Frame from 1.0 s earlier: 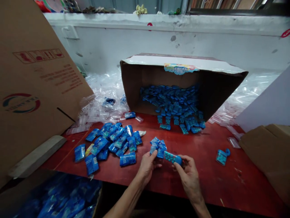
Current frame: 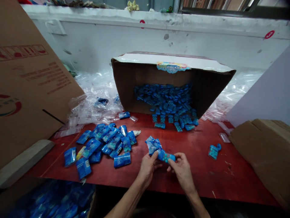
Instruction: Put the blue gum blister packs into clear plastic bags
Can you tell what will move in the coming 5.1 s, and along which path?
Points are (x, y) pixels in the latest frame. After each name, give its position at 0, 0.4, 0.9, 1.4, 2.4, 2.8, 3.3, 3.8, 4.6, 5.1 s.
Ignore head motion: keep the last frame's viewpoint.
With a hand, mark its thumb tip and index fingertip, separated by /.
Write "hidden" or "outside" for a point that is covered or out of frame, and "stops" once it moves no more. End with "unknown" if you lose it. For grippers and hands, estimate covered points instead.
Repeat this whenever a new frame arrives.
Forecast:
blue printed plastic bag: (161, 155) (162, 155) (161, 158) (159, 157) (102, 170) stops
blue gum blister pack: (159, 125) (159, 125) (159, 125) (159, 125) (159, 125) (159, 125) (159, 125) (159, 128) (166, 151) (167, 152)
left hand: (158, 152)/(160, 154) (159, 154)/(163, 155) (161, 158)/(167, 161) (163, 159)/(168, 160) (156, 146)/(156, 147) (157, 147)/(157, 148) (155, 145)/(156, 147) (149, 146)/(150, 150) (150, 146)/(152, 150) (154, 147)/(155, 150)
right hand: (169, 160)/(174, 158) (168, 159)/(168, 153) (165, 166)/(163, 151) (166, 164)/(163, 151) (158, 147)/(157, 145) (159, 145)/(158, 149) (158, 139)/(158, 146) (160, 130)/(159, 129) (166, 155)/(164, 149) (166, 157)/(165, 148)

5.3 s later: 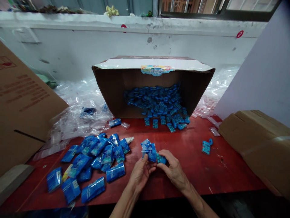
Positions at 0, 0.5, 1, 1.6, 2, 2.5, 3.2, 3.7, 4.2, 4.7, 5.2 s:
blue printed plastic bag: (152, 156) (152, 157) (153, 161) (153, 162) (152, 164) (114, 164) stops
blue gum blister pack: (171, 127) (171, 127) (171, 127) (171, 127) (171, 127) (171, 127) (171, 127) (171, 127) (166, 136) (164, 150) (159, 159)
blue printed plastic bag: hidden hidden hidden hidden hidden (148, 146) (150, 154) (152, 153) (150, 154) (153, 155) (153, 157)
left hand: (149, 154)/(152, 156) (151, 155)/(152, 155) (153, 162)/(156, 158) (156, 162)/(158, 160) (152, 164)/(155, 161) (132, 155)/(135, 153) (151, 151)/(151, 155) (150, 151)/(150, 155) (147, 154)/(148, 157) (150, 154)/(152, 158) (149, 155)/(152, 158)
right hand: (159, 164)/(157, 155) (156, 167)/(154, 158) (159, 168)/(156, 151) (159, 173)/(157, 148) (159, 178)/(152, 156) (151, 146)/(150, 148) (152, 149)/(153, 155) (161, 135)/(161, 133) (166, 135)/(166, 130) (165, 155)/(169, 144) (161, 165)/(163, 155)

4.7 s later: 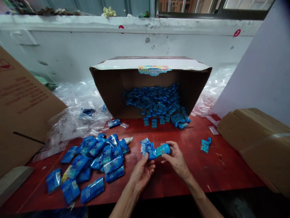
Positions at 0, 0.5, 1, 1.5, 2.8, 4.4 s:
blue gum blister pack: (162, 150) (158, 158) (155, 163) hidden hidden hidden
blue printed plastic bag: (151, 154) (152, 157) (152, 160) (156, 166) (155, 163) (127, 145)
left hand: (149, 154)/(151, 158) (148, 155)/(150, 158) (150, 158)/(153, 160) (154, 164)/(157, 165) (158, 165)/(161, 164) (147, 152)/(147, 153)
right hand: (163, 155)/(167, 144) (159, 165)/(162, 155) (159, 168)/(159, 164) (160, 179)/(154, 155) (162, 168)/(159, 153) (152, 148)/(151, 150)

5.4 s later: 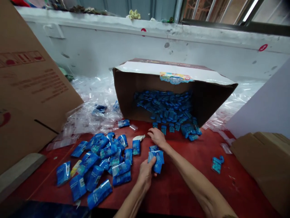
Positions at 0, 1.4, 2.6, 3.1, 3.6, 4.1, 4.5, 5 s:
blue gum blister pack: (164, 129) (177, 146) (181, 148) (177, 149) (178, 160) (174, 168) (173, 169) hidden
blue printed plastic bag: (156, 162) (158, 163) (162, 167) (158, 164) (156, 163) (158, 164) (164, 167) (160, 168)
blue gum blister pack: (172, 128) (183, 140) (185, 143) stops
left hand: (157, 155)/(157, 161) (161, 160)/(160, 162) (163, 163)/(164, 168) (158, 163)/(159, 165) (155, 160)/(156, 163) (157, 160)/(158, 166) (161, 161)/(162, 164) (163, 165)/(166, 161)
right hand: (149, 134)/(148, 133) (173, 148)/(174, 142) (168, 160)/(170, 169) (178, 151)/(175, 146) (178, 154)/(177, 158) (175, 159)/(176, 164) (173, 169)/(170, 164) (173, 173)/(170, 157)

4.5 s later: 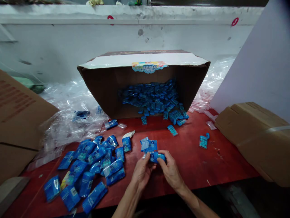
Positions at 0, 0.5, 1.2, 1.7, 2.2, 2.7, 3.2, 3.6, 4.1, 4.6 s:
blue printed plastic bag: (156, 157) (152, 160) (151, 160) (86, 147) (86, 151) stops
blue gum blister pack: (172, 130) (172, 130) (172, 130) (172, 130) (172, 130) (172, 130) (169, 128) (166, 136) (161, 148) (156, 157)
blue printed plastic bag: hidden hidden hidden (152, 146) (150, 148) (152, 154) (154, 150) (151, 149) (152, 152) (150, 154)
left hand: (150, 153)/(152, 155) (150, 157)/(154, 152) (149, 155)/(152, 158) (77, 159)/(96, 147) unknown
right hand: (161, 157)/(158, 153) (160, 162)/(157, 148) (160, 160)/(158, 153) (154, 147)/(153, 145) (155, 148)/(153, 149) (152, 150)/(154, 154) (165, 133)/(166, 128) (166, 134)/(166, 129) (161, 150)/(166, 142) (159, 159)/(157, 152)

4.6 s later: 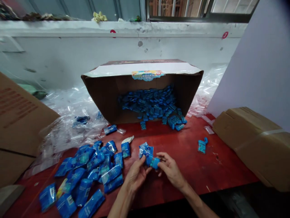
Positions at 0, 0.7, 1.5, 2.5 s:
blue printed plastic bag: hidden hidden (147, 151) (143, 159)
left hand: (147, 157)/(147, 156) (152, 161)/(154, 159) (123, 159)/(126, 156) (145, 157)/(144, 158)
right hand: (157, 165)/(156, 158) (156, 167)/(153, 156) (151, 149)/(150, 151) (150, 147)/(150, 144)

